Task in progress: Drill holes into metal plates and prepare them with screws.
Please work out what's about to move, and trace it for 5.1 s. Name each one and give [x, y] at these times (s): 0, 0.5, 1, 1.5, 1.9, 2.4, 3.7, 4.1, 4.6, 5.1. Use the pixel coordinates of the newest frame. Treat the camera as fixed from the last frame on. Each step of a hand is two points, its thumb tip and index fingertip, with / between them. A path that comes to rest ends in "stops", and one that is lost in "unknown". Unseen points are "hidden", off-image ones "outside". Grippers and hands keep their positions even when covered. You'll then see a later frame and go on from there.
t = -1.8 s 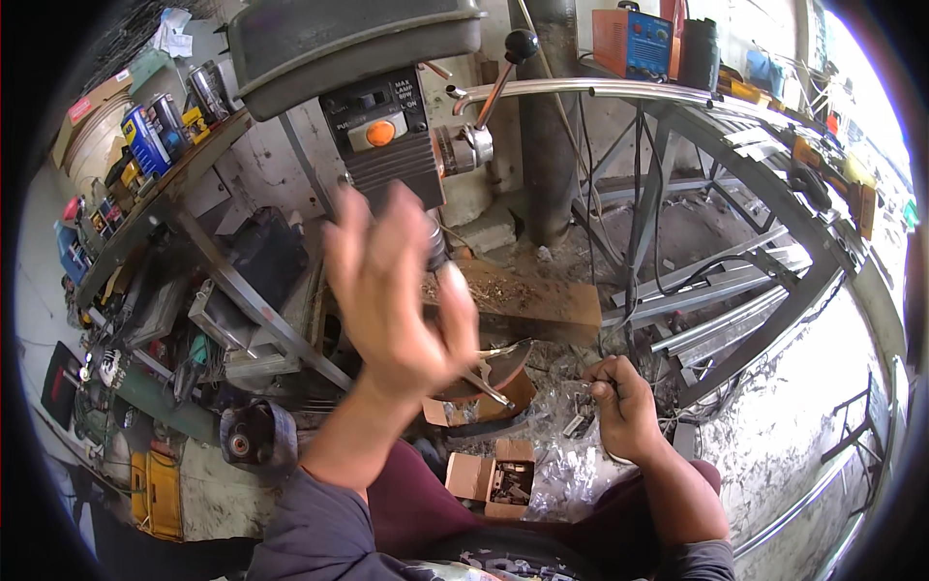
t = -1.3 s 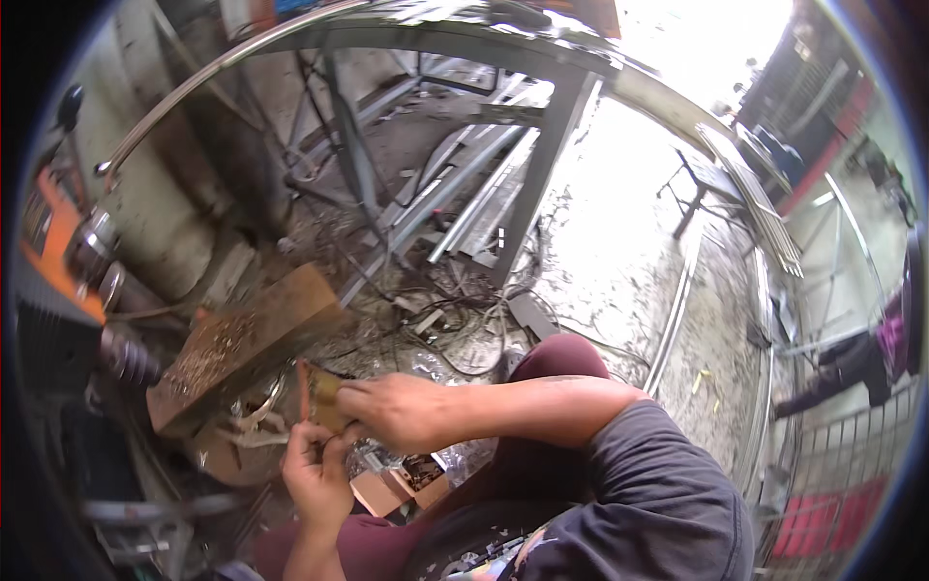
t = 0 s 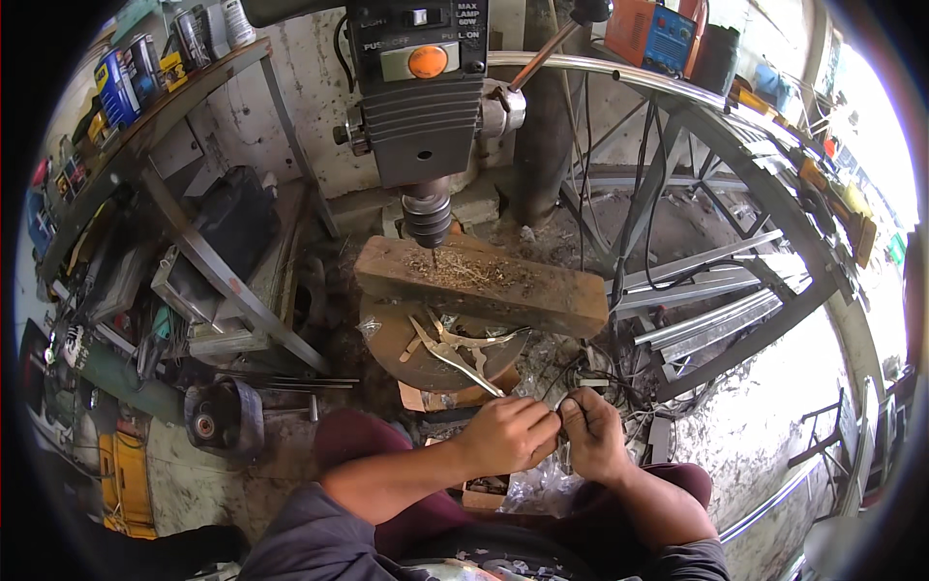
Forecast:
small clear plastic bag: hidden [559, 422] [573, 401] [559, 398] [567, 408] [557, 413] [578, 409] [574, 421] [570, 396] [540, 384]
shiny metal latch piece: hidden hidden [578, 418] hidden hidden hidden [577, 420] [570, 426] [551, 416] [534, 406]
left hand: [550, 432]/[549, 423] [554, 414]/[543, 414] [561, 400]/[565, 394] [561, 410]/[556, 400] [566, 409]/[563, 394] [556, 415]/[551, 404] [582, 423]/[571, 407] [585, 431]/[578, 397] [565, 397]/[561, 394] [534, 382]/[542, 368]
right hand: [564, 403]/[567, 415] [568, 402]/[577, 410] [590, 368]/[584, 377] [567, 396]/[570, 390] [570, 402]/[577, 400] [561, 421]/[572, 410] [615, 378]/[588, 397] [617, 403]/[602, 404] [583, 411]/[597, 402] [572, 389]/[561, 389]

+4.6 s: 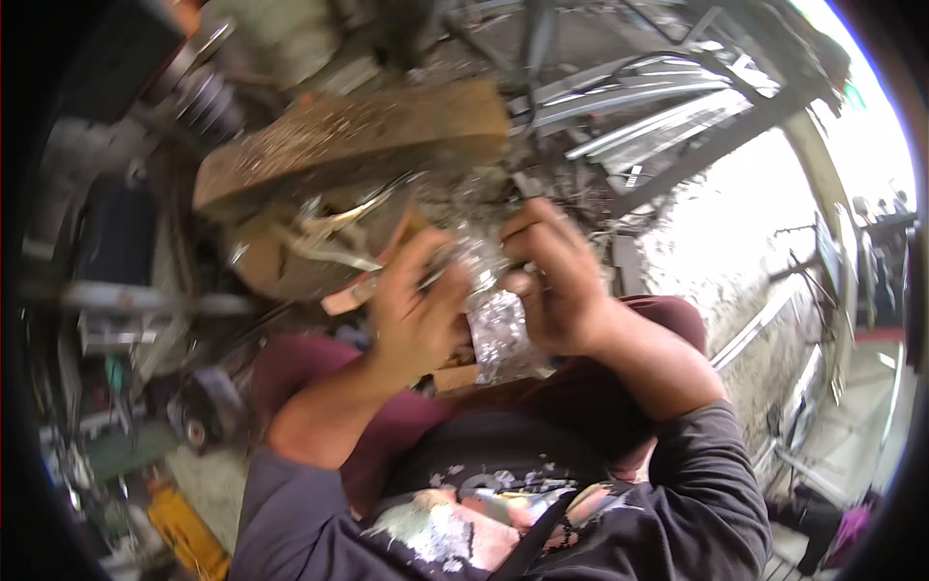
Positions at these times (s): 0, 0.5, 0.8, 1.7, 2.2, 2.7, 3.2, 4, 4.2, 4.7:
small clear plastic bag: [472, 259] [429, 253] [456, 283] [456, 284] [451, 308] [470, 299] [471, 296] [455, 257] [460, 250] hidden
shiny metal latch piece: [455, 294] [430, 284] [461, 306] hidden hidden [468, 306] [469, 311] [495, 295] [503, 279] [461, 268]
metal plate with hole: hidden hidden hidden hidden hidden hidden [494, 297] [483, 267] [512, 246] [516, 248]
left hand: [464, 262]/[462, 257] [421, 252]/[431, 229] [460, 275]/[449, 267] [454, 292]/[451, 264] [467, 328]/[454, 299] [450, 328]/[460, 333] [433, 309]/[453, 304] [443, 301]/[460, 303] [458, 300]/[465, 295] [482, 290]/[461, 249]
right hand: [496, 273]/[511, 257] [469, 250]/[461, 250] [472, 236]/[452, 255] [464, 260]/[456, 274] [460, 262]/[454, 298] [506, 310]/[454, 246] [488, 342]/[461, 274] [493, 227]/[473, 276] [516, 196]/[486, 252] [478, 278]/[493, 264]

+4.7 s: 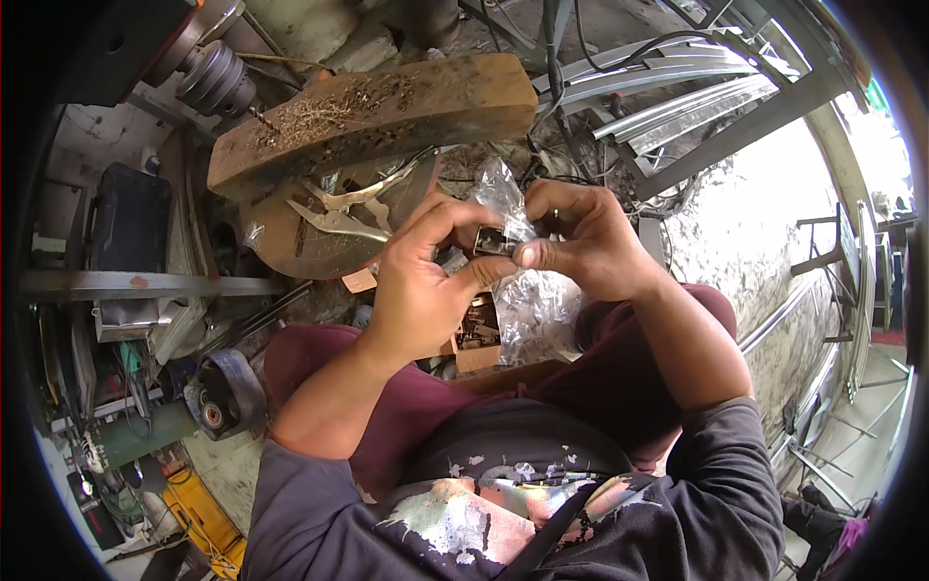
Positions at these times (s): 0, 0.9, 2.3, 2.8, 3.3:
shiny metal latch piece: [493, 241] [273, 206] [258, 227] [258, 227] hidden
metal plate with hole: [553, 222] [557, 202] hidden hidden hidden
left hand: [516, 265]/[495, 220] [255, 198]/[240, 197] [232, 200]/[218, 191] [222, 200]/[204, 192] [257, 208]/[230, 182]
right hand: [512, 251]/[528, 238] [567, 228]/[579, 188] [421, 273]/[413, 262] [426, 251]/[418, 240] [442, 249]/[444, 222]

